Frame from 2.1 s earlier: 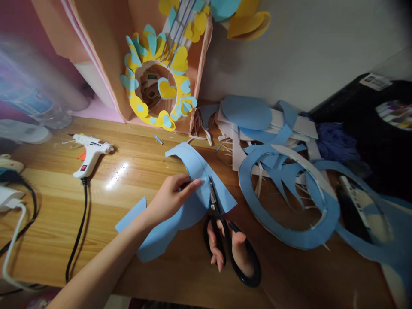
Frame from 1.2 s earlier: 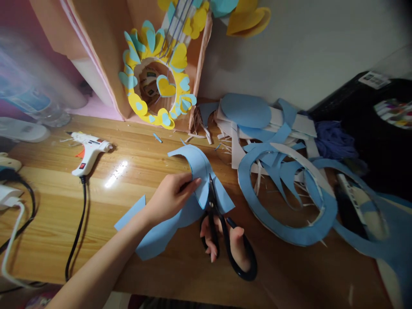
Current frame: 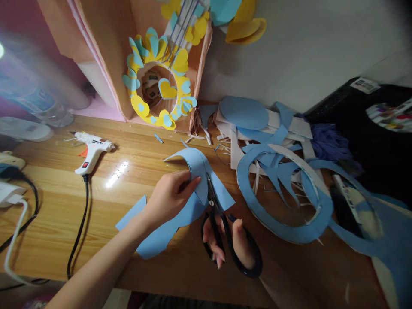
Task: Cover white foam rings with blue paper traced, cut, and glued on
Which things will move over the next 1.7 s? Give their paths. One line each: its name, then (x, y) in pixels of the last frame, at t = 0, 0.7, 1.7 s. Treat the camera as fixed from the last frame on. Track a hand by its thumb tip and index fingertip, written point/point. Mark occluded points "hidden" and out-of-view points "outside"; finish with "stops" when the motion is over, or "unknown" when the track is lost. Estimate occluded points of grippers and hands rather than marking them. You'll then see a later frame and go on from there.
black scissors: (219, 216) (219, 204) (216, 206)
left hand: (199, 179)/(180, 190) (190, 172)/(179, 187) (197, 173)/(184, 189)
right hand: (236, 218)/(203, 240) (237, 195)/(209, 236) (231, 207)/(208, 229)

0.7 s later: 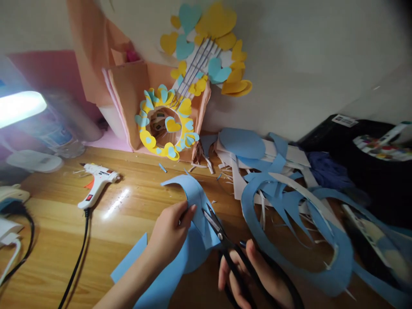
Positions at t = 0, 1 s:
right hand: (246, 237)/(219, 289) (241, 251)/(217, 278)

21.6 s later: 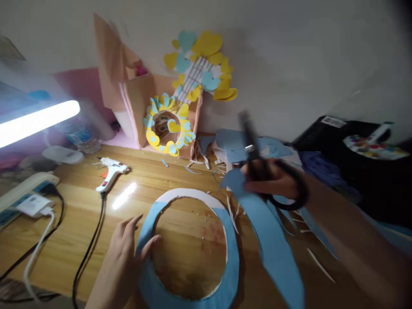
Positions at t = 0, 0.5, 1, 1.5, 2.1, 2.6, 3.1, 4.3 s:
black scissors: (261, 167) (217, 176) (246, 185) stops
blue paper sheet: (269, 232) (244, 151) stops
foam ring partly covered in blue paper: (190, 251) (182, 258) (185, 256) (188, 252) stops
curved blue paper strip: hidden (191, 203) (189, 200) (187, 189) (188, 191) (189, 192) stops
left hand: (155, 232)/(147, 216) (166, 195)/(166, 200) (161, 193)/(162, 195) (161, 191)/(162, 192) (161, 195)/(163, 196) stops
right hand: (246, 187)/(247, 183) (213, 181)/(219, 183) (247, 184)/(251, 181) (200, 195)/(202, 194) (207, 197)/(206, 192) (208, 198)/(208, 194) (214, 200)/(215, 199) (218, 204)/(218, 200)

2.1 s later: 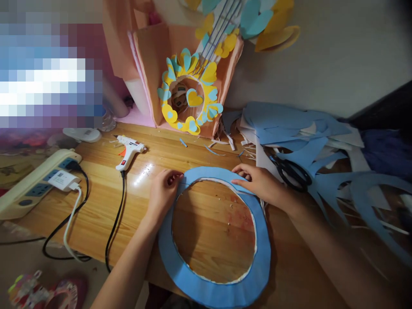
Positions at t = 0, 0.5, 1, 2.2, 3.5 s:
right hand: (233, 181)/(232, 175) (234, 182)/(233, 177) (241, 184)/(242, 183) (246, 189)/(246, 185) (233, 187)/(230, 177)

